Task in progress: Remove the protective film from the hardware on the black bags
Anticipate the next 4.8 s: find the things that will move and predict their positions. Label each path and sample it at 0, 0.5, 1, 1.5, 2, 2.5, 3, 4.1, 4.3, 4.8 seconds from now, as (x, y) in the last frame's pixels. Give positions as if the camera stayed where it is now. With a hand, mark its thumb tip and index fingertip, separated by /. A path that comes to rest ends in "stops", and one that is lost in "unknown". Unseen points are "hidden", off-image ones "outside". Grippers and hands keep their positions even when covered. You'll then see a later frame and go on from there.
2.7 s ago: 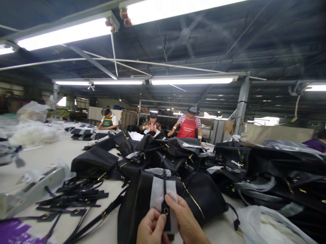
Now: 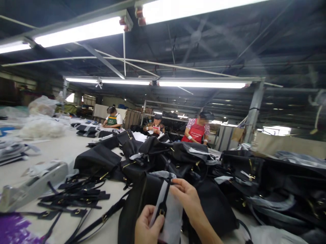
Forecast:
translucent white wrapping sheet: (168, 210) (169, 214) (169, 215) (169, 218) (169, 214) (171, 222) (171, 213) (167, 216) stops
black leather tag with gold emblem: (162, 211) (162, 214) (162, 215) (163, 219) (164, 223) (165, 227) hidden (163, 221) stops
left hand: (166, 215)/(160, 218) (164, 217)/(157, 215) (163, 217)/(161, 213) (161, 221)/(164, 215) (155, 205)/(161, 216) (169, 212)/(166, 221) (168, 209)/(166, 215) stops

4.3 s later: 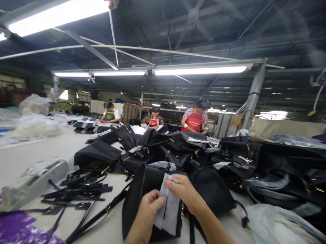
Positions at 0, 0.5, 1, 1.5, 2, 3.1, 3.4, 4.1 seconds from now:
translucent white wrapping sheet: (169, 204) (168, 204) (164, 200) (164, 201) (162, 200) (164, 200) (163, 201) (162, 204)
left hand: (168, 198)/(165, 202) (168, 197)/(165, 202) (169, 194)/(166, 201) (165, 192)/(167, 201) (166, 198)/(168, 204) (169, 208)/(162, 190) (165, 203)/(164, 189) (163, 202)/(167, 194)
right hand: (163, 182)/(168, 188) (169, 193)/(164, 197) (165, 193)/(161, 198) (165, 190)/(163, 200) (167, 179)/(162, 192) (163, 176)/(170, 190) (169, 177)/(167, 190) (167, 183)/(168, 192)

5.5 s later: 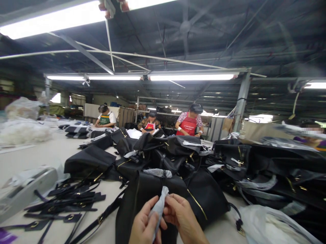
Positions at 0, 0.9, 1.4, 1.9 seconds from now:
translucent white wrapping sheet: (158, 211) (160, 218) (160, 216) (161, 209)
left hand: (158, 209)/(158, 197) (164, 215)/(165, 205) (161, 199)/(163, 200) (163, 191)/(165, 196)

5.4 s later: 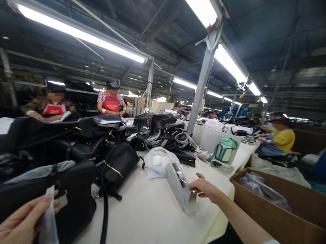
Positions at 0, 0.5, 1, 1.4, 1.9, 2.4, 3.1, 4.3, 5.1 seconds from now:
translucent white wrapping sheet: hidden hidden (45, 236) (45, 230) (43, 233) (45, 226) (46, 218) (47, 204) (50, 202)
small piece of clear tape: hidden hidden hidden (50, 198) (36, 205) (52, 195) (49, 194) (48, 196) hidden
right hand: (187, 186)/(190, 188) (201, 207)/(207, 212) unknown

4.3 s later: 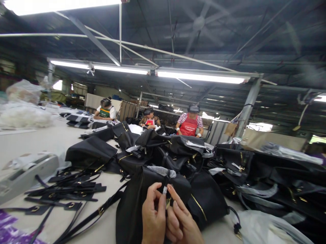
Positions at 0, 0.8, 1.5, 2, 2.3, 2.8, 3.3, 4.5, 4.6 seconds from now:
translucent white wrapping sheet: (165, 193) (166, 193) (166, 191) (162, 215) (158, 216) (163, 209) (165, 218) (176, 222) (176, 223)
left hand: (164, 194)/(162, 187) (165, 193)/(168, 185) (166, 193)/(171, 188) (167, 192)/(168, 191) (166, 193)/(167, 191) (167, 194)/(168, 191) (163, 199)/(160, 187) (164, 195)/(160, 206) (162, 194)/(160, 205)
right hand: (175, 201)/(168, 187) (172, 203)/(165, 187) (164, 211)/(169, 188) (165, 221)/(170, 197) unknown

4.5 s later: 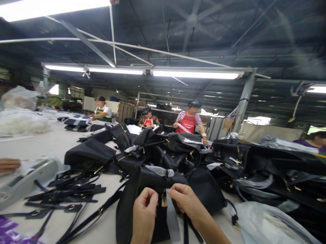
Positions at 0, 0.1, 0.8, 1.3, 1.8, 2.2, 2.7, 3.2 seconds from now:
translucent white wrapping sheet: (172, 216) (171, 217) (173, 219) (170, 219) (164, 195) (165, 192) (162, 198) (161, 221)
left hand: (160, 192)/(157, 202) (158, 191)/(156, 201) (157, 187)/(166, 204) (161, 197)/(164, 205) (163, 202)/(170, 200) (165, 201)/(170, 197) (165, 200)/(168, 200) (166, 199)/(157, 197)
right hand: (166, 189)/(172, 198) (166, 189)/(172, 198) (168, 192)/(175, 198) (166, 192)/(171, 200) (168, 192)/(169, 203) (167, 185)/(170, 200) (169, 190)/(167, 192) (161, 191)/(164, 200)

